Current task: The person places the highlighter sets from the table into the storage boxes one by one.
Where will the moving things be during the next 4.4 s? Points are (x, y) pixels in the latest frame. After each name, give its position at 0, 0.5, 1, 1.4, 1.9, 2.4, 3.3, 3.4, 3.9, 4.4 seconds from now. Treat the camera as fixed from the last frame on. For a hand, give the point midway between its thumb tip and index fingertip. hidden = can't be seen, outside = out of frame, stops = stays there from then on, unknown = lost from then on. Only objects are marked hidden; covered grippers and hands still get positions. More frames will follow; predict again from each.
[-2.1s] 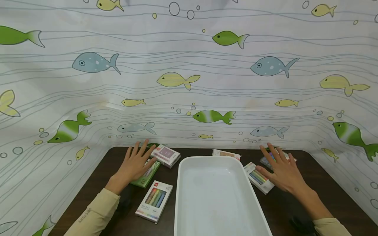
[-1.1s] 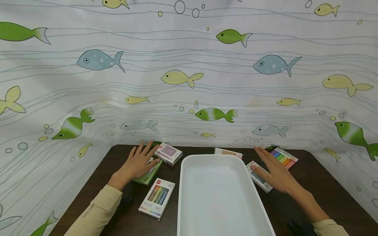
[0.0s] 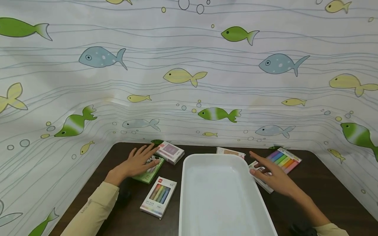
right hand: (250, 162) (245, 167) (243, 169) stops

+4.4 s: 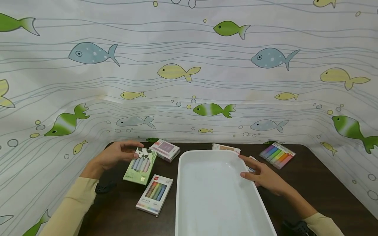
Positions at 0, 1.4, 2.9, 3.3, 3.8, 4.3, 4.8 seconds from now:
green panda highlighter box: (141, 166) (177, 175) (201, 214) (203, 217) stops
left hand: (136, 153) (169, 160) (197, 198) (200, 204) (200, 198) (199, 189) (179, 176)

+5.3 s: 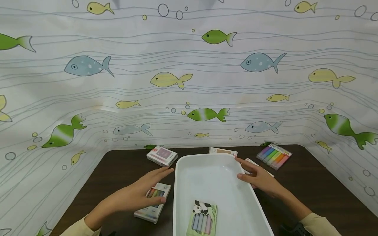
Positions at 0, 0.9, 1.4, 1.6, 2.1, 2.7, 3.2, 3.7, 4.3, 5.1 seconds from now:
white box of multicolor highlighters: (153, 203) (153, 203) (153, 203) (153, 203) (153, 203) (152, 200) (153, 200) (150, 193) (151, 190) (164, 189)
left hand: (166, 185) (160, 199) (156, 206) (156, 207) (155, 208) (155, 208) (155, 207) (150, 199) (152, 197) (164, 196)

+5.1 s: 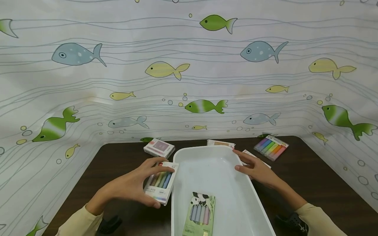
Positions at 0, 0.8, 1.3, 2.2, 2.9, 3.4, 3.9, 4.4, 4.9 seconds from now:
white box of multicolor highlighters: (161, 183) (181, 176) (191, 173) (192, 176) (194, 179) stops
left hand: (162, 189) (182, 183) (192, 181) (195, 182) (190, 176) (185, 171) (178, 164) (171, 155) (165, 153)

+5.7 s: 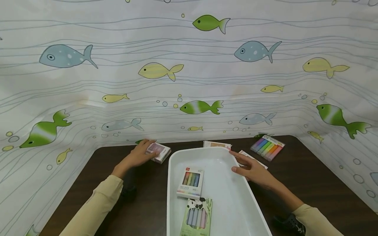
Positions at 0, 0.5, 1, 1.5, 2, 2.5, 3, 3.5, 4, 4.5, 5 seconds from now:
white and pink highlighter box: (157, 151) (158, 153) (157, 150) (156, 150) (154, 151) (154, 150) (154, 149) (154, 146) (156, 141) (165, 142) (171, 145)
left hand: (153, 147) (154, 150) (154, 149) (153, 148) (148, 148) (147, 146) (146, 145) (145, 141) (146, 136) (154, 137) (162, 140)

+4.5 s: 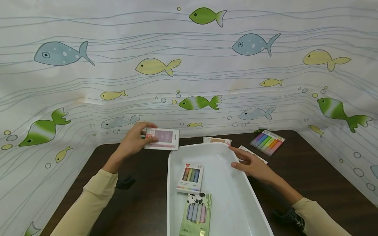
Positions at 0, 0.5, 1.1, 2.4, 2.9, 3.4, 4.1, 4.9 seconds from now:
white and pink highlighter box: (162, 139) (169, 143) (181, 145) (200, 172) (205, 178) (210, 196) (215, 218) (213, 227)
left hand: (153, 134) (161, 138) (173, 140) (193, 165) (197, 172) (203, 190) (207, 213) (196, 173)

